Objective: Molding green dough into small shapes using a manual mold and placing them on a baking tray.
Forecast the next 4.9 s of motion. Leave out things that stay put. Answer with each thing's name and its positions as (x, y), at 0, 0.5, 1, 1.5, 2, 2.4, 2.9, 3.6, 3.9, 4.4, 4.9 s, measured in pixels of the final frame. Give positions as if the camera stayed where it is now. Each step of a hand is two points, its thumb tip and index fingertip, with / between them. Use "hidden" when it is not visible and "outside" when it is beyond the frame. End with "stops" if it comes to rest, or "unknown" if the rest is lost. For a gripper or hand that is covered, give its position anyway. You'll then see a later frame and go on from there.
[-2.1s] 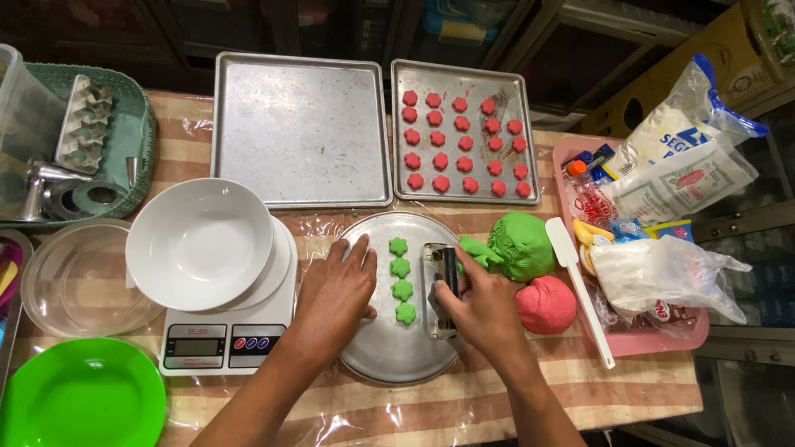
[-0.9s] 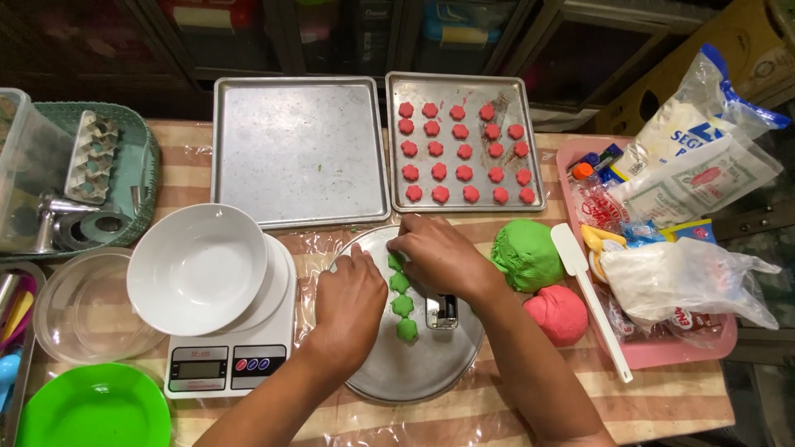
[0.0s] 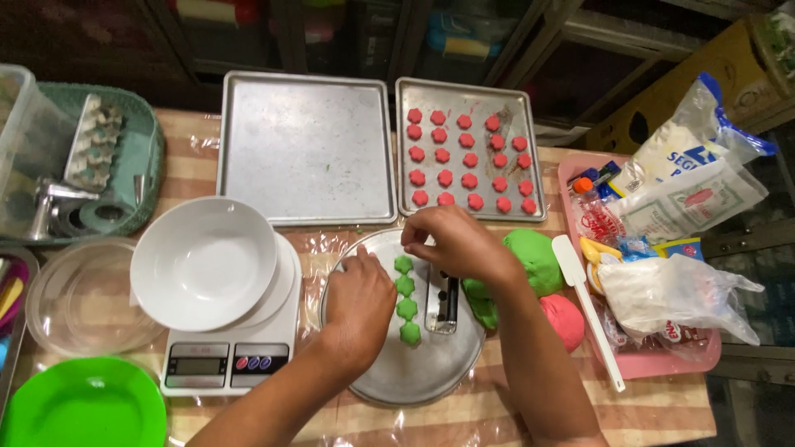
metal cookie mold with black handle: (442, 298) (442, 298) (442, 298) (442, 298) (442, 298) (442, 298) (442, 298) (475, 323) (439, 282) (450, 332) (475, 365)
green flower-shaped dough piece: (404, 264) (400, 260) (397, 255) (377, 197) stops
right hand: (407, 254)/(412, 250) (409, 272)/(403, 255) (403, 260)/(402, 251) (384, 200)/(381, 195) (394, 202)/(392, 200) (422, 281)/(414, 273) (418, 297)/(408, 272) (483, 304)/(485, 277) (461, 286)/(458, 270) (450, 292)/(454, 282) (426, 289)/(420, 275)

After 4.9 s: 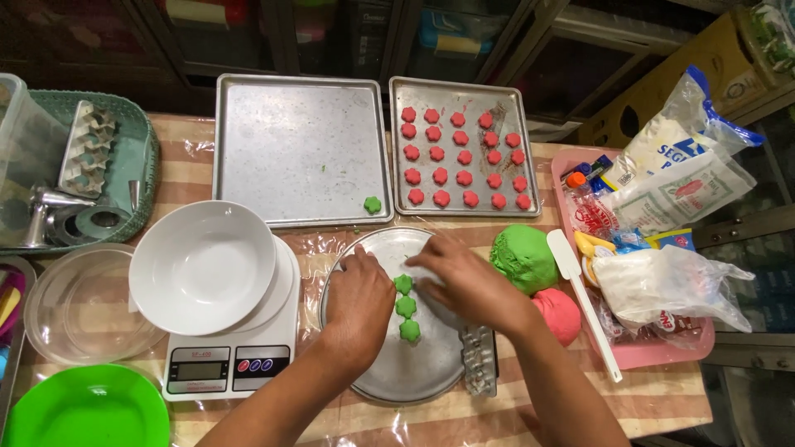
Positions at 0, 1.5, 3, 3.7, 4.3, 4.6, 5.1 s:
green flower-shaped dough piece: (404, 284) (401, 274) (344, 205) stops
green flower-shaped dough piece: (405, 307) (405, 307) (405, 307) (403, 307) (405, 308) (403, 296) (341, 206)
left hand: (374, 284)/(364, 259) (365, 334)/(378, 241) stops
right hand: (424, 288)/(418, 276) (403, 276)/(401, 270) (368, 213)/(370, 209) (416, 320)/(408, 306) (412, 314)/(411, 309) (408, 303)/(412, 297) (346, 213)/(349, 204)

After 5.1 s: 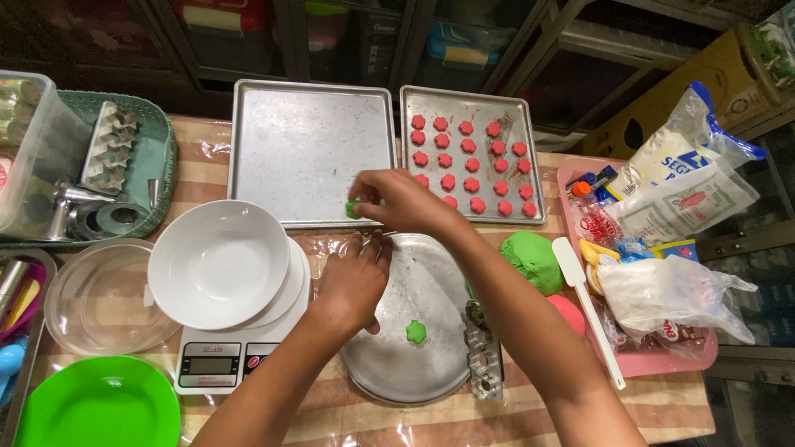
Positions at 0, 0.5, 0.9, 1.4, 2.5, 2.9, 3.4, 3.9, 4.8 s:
green flower-shaped dough piece: (354, 209) (321, 211) (325, 211) (339, 215) stops
green flower-shaped dough piece: (416, 332) (416, 332) (416, 332) (416, 332) (420, 339) (378, 233) (295, 215) (294, 215) (295, 208)
left hand: (374, 336)/(386, 244) (375, 334)/(386, 242) (375, 335)/(386, 242) (373, 333)/(386, 245) (369, 333)/(386, 239) (372, 334)/(386, 244) (375, 331)/(375, 277) (377, 327)/(369, 285) (366, 330)/(386, 240)
right hand: (358, 216)/(361, 207) (327, 210)/(324, 203) (331, 210)/(329, 201) (395, 275)/(394, 271) (423, 353)/(424, 335) (378, 251)/(383, 241) (291, 215)/(295, 212) (291, 208)/(291, 202) (462, 306)/(468, 275)

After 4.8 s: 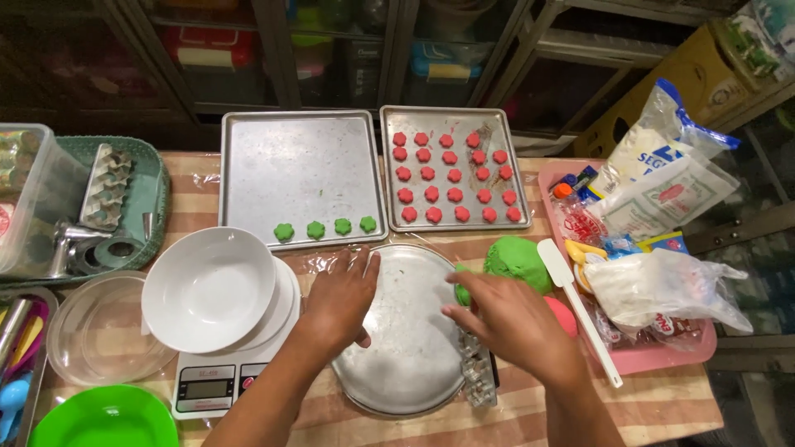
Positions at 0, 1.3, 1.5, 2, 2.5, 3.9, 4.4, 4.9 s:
metal cookie mold with black handle: (478, 366) (380, 219) (286, 194) (110, 185) (120, 195) stops
small lump of green dough scraps: (462, 288) (462, 288) (462, 288) (462, 288) (481, 293) (376, 236) (387, 257) (465, 244)
left hand: (359, 345)/(374, 254) (389, 279)/(359, 221) (302, 243)/(276, 205) (115, 211)/(96, 211) (136, 191)/(107, 178) (407, 228)/(398, 237) (393, 242)/(400, 206) (441, 271)/(408, 203)
right hand: (446, 313)/(451, 283) (373, 210)/(407, 162) (299, 193)/(337, 133) (338, 231)/(337, 197) (490, 270)/(491, 253) (407, 231)/(395, 201) (375, 296)/(355, 224) (504, 197)/(450, 242)

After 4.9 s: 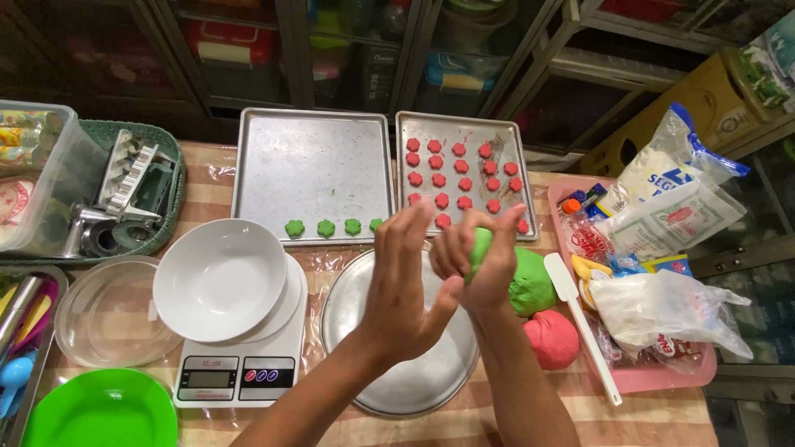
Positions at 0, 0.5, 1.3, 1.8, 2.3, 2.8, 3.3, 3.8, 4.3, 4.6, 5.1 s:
small lump of green dough scraps: (479, 252) (481, 255) (483, 261) (454, 253) (423, 244) (480, 267) (400, 256) hidden hidden hidden (299, 341)
left hand: (456, 277)/(428, 207) (412, 248)/(405, 265) (463, 274)/(441, 215) (423, 249)/(409, 253) (383, 236)/(404, 227) (444, 262)/(439, 218) (446, 257)/(435, 250) (443, 294)/(418, 274) (367, 290)/(379, 279) (396, 302)/(383, 291) (300, 340)/(304, 308)
right hand: (521, 209)/(464, 249) (459, 221)/(385, 215) (536, 222)/(466, 239) (490, 218)/(399, 203) (403, 263)/(404, 229) (540, 225)/(475, 227) (513, 220)/(436, 191) (267, 377)/(293, 347) (264, 359)/(289, 345) (271, 338)/(296, 332) (322, 339)/(300, 312)

